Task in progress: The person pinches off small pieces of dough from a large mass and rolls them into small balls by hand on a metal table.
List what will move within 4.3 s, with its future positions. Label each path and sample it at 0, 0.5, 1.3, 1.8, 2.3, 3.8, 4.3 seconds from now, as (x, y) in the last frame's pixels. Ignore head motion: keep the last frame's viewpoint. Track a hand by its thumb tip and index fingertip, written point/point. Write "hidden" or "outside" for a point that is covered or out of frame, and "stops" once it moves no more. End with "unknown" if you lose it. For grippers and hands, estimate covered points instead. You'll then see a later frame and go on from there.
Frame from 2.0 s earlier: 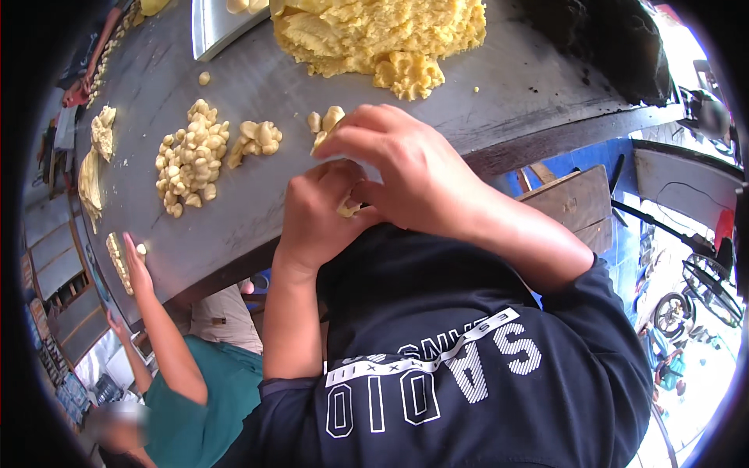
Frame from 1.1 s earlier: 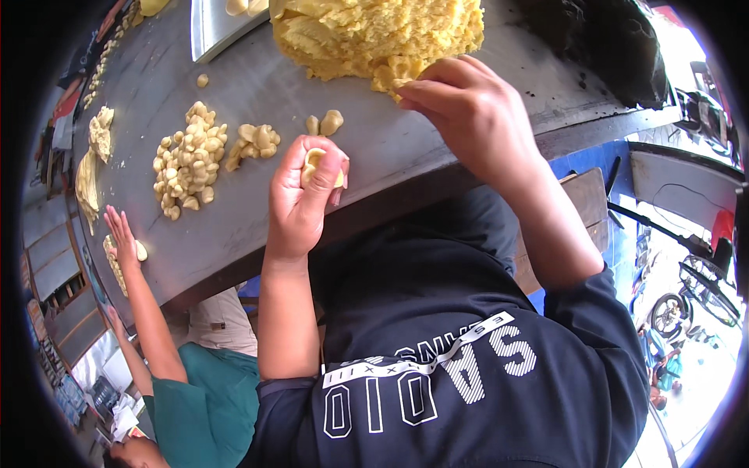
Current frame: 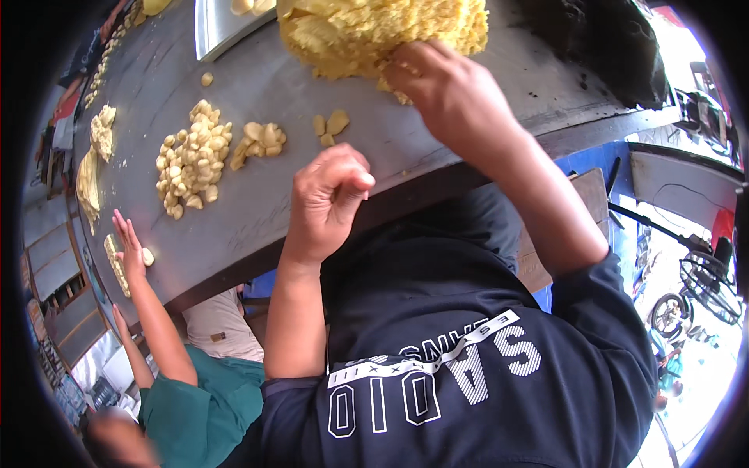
filled dough ball: (346, 197) (339, 194) (327, 189) (329, 192) (328, 189) hidden hidden
pale dough piece for a wrapper: (337, 121) (337, 121) (337, 121) (337, 121) (337, 121) (304, 144) (295, 169)
small lump of yellow filling: hidden (424, 65) (380, 103) (393, 123) (380, 153) (436, 107) (432, 123)
left hand: (392, 196)/(364, 188) (311, 169)/(329, 187) (330, 196)/(325, 151) (334, 199)/(315, 158) (316, 194)/(310, 184) (306, 162)/(296, 149) (306, 181)/(293, 164)
right hand: (409, 98)/(397, 85) (445, 83)/(425, 72) (408, 117)/(384, 108) (412, 141)/(403, 126) (408, 174)/(394, 169) (435, 128)/(436, 109) (424, 135)/(427, 120)

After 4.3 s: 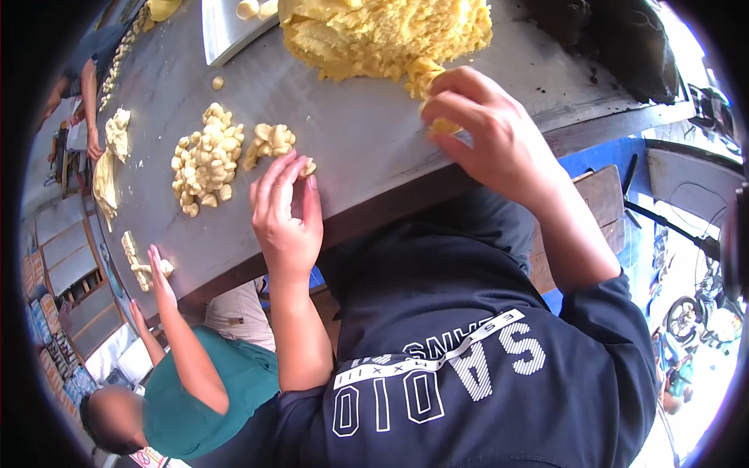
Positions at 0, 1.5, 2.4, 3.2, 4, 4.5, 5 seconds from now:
pale dough piece for a wrapper: (307, 166) (323, 167) (321, 186) hidden (320, 189) (331, 157) (340, 178)
small lump of yellow filling: (442, 121) (443, 100) (437, 103) (420, 96) (443, 118) (348, 159) (348, 184)
left hand: (318, 178)/(305, 161) (314, 175)/(311, 168) (326, 187)/(317, 177) (347, 125)/(324, 137) (312, 189)/(299, 182) (302, 162)/(297, 133) (384, 178)/(354, 164)
right hand: (435, 133)/(438, 117) (416, 135)/(411, 116) (426, 115)/(421, 94) (430, 124)/(430, 102) (447, 136)/(437, 114) (369, 173)/(362, 160) (377, 208)/(363, 197)

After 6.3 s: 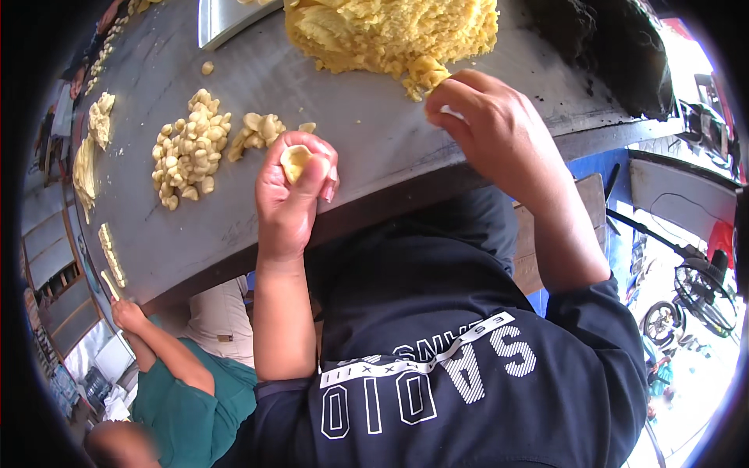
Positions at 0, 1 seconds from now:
pale dough piece for a wrapper: (296, 163) (352, 209)
left hand: (304, 146)/(328, 150) (398, 215)/(363, 191)
right hand: (442, 116)/(440, 109) (362, 188)/(343, 148)

